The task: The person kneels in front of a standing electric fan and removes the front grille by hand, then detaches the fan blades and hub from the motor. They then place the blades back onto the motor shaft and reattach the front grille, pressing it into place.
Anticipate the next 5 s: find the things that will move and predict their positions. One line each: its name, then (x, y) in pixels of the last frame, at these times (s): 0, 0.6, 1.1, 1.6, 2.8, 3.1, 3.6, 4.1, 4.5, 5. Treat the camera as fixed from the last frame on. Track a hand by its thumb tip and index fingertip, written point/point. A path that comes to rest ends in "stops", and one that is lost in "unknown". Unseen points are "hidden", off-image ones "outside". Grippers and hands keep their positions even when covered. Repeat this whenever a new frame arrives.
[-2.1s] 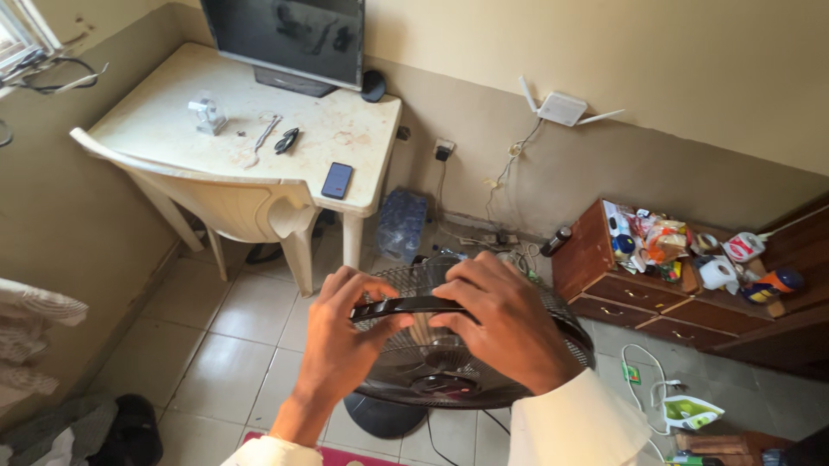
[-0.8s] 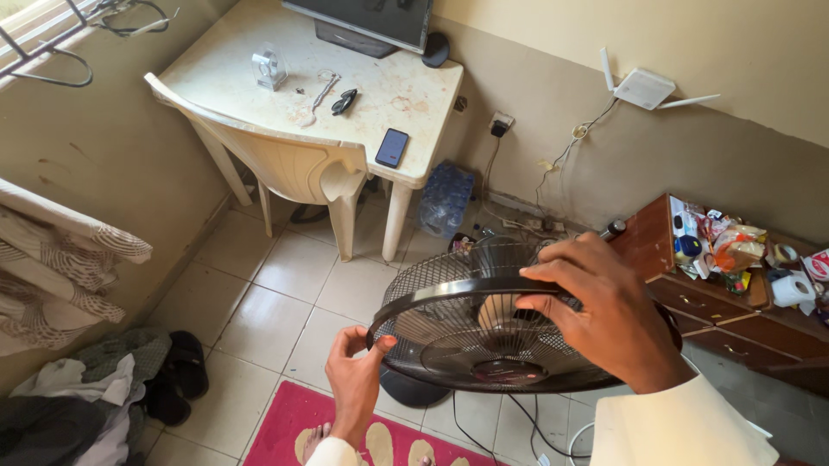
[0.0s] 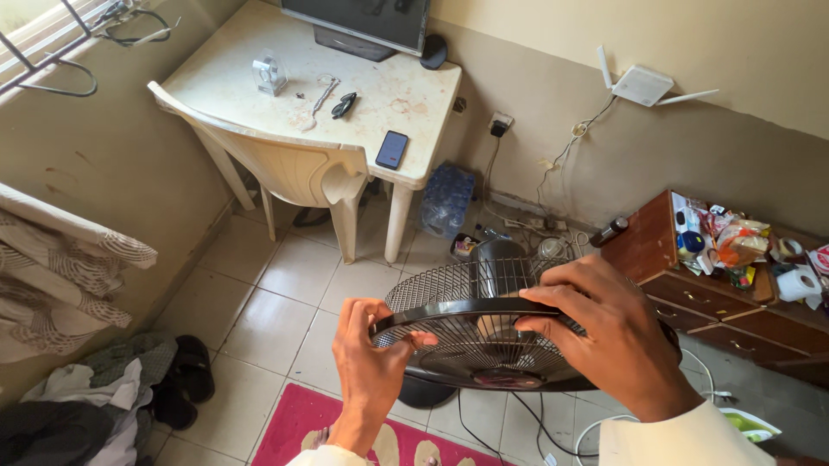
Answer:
round black front fan grille: (510, 352) (507, 356) (501, 363) (515, 372) (523, 397) (520, 422) outside outside outside outside
left hand: (419, 332)/(388, 312) (431, 339)/(387, 322) (429, 353)/(385, 341) (490, 375)/(434, 342) (511, 406)/(462, 376) (508, 437)/(455, 423) outside outside/(430, 444) outside outside
right hand: (520, 329)/(528, 292) (522, 329)/(541, 300) (521, 346)/(537, 317) (537, 357)/(552, 328) (547, 402)/(567, 377) (633, 414)/(638, 390) outside outside outside outside

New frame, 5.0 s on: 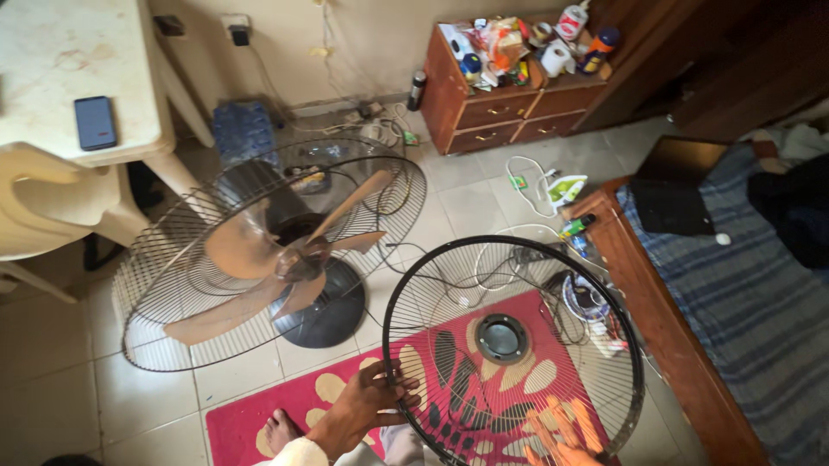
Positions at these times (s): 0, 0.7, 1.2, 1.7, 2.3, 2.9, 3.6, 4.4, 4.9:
round black front fan grille: (509, 349) (385, 370) (212, 440) (173, 424) (215, 387) (220, 370) stops
left hand: (400, 388)/(401, 370) (312, 448)/(317, 434) outside outside (176, 448)/(173, 447) (196, 439)/(196, 442) (154, 412)/(156, 398) (141, 382)/(117, 355) (252, 359)/(242, 344)
right hand: (551, 407)/(542, 390) (439, 366)/(427, 366) (286, 405)/(283, 397) (252, 414)/(255, 407) (276, 378)/(278, 373) (275, 380)/(283, 362) (186, 373)/(198, 360) (304, 379)/(293, 360) (371, 321)/(356, 318)

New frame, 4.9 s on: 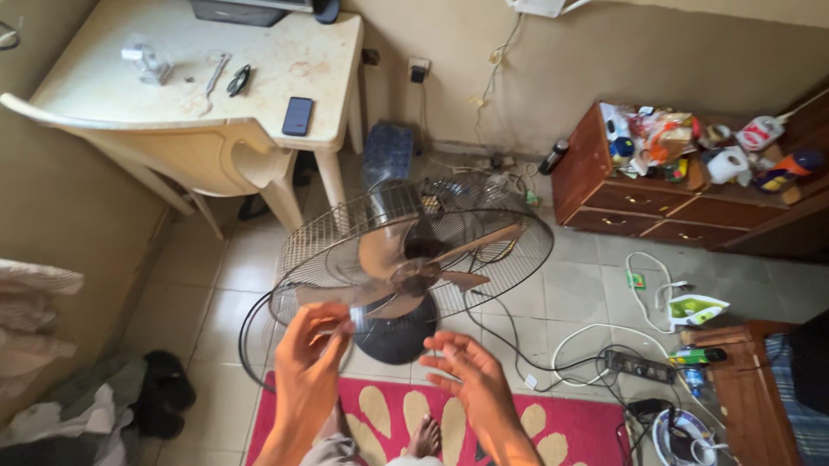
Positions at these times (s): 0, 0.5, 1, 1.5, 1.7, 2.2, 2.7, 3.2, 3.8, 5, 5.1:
left hand: (344, 332)/(342, 315) (358, 283)/(349, 263) (366, 268)/(361, 242) (361, 276)/(360, 246) (363, 280)/(361, 252) (361, 268)/(361, 254) (360, 259)/(356, 257) (326, 268)/(329, 263) stops
right hand: (450, 346)/(437, 338) (418, 333)/(409, 328) (423, 269)/(418, 255) (431, 260)/(425, 259) (430, 271)/(426, 260) (435, 261)/(432, 259) (471, 314)/(479, 304) (420, 286)/(408, 305) (415, 286)/(422, 290) (413, 286)/(414, 305) (408, 293)/(418, 302)

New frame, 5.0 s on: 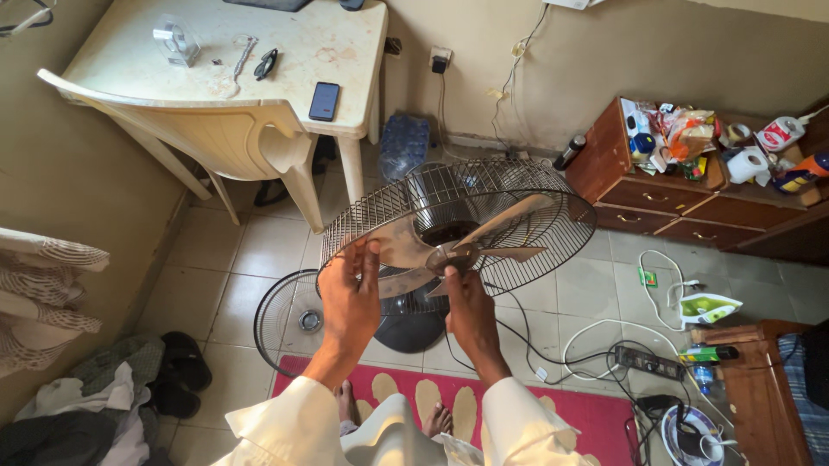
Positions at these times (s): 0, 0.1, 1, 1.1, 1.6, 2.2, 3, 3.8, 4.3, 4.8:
right hand: (452, 268)/(450, 287) (448, 274)/(454, 284) (444, 282)/(465, 270) (444, 281)/(453, 276) (452, 275)/(458, 269) (447, 291)/(441, 279) (446, 281)/(447, 270) (443, 278)/(461, 270) (440, 280)/(468, 269) (448, 279)/(461, 274)

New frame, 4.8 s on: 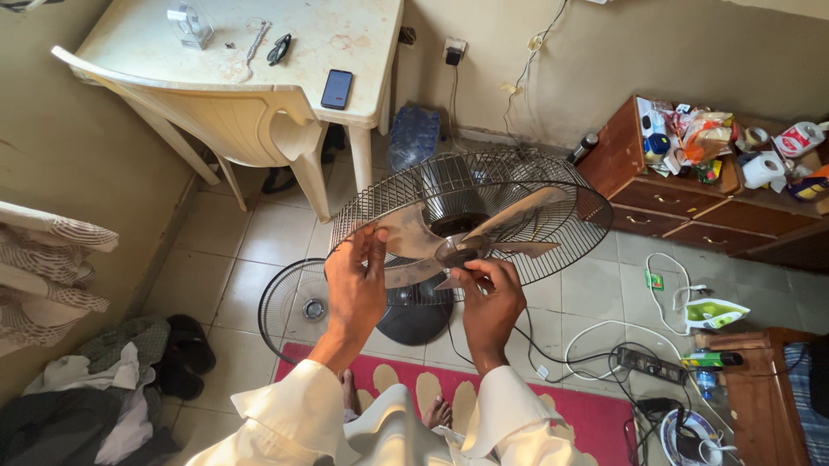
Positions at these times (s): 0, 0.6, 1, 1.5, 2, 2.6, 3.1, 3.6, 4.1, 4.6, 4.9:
right hand: (456, 270)/(469, 265) (442, 282)/(479, 269) (456, 269)/(470, 263) (446, 280)/(478, 267) (454, 269)/(473, 261) (451, 280)/(478, 264) (459, 268)/(471, 261) (454, 278)/(474, 264) (458, 271)/(468, 266) stops

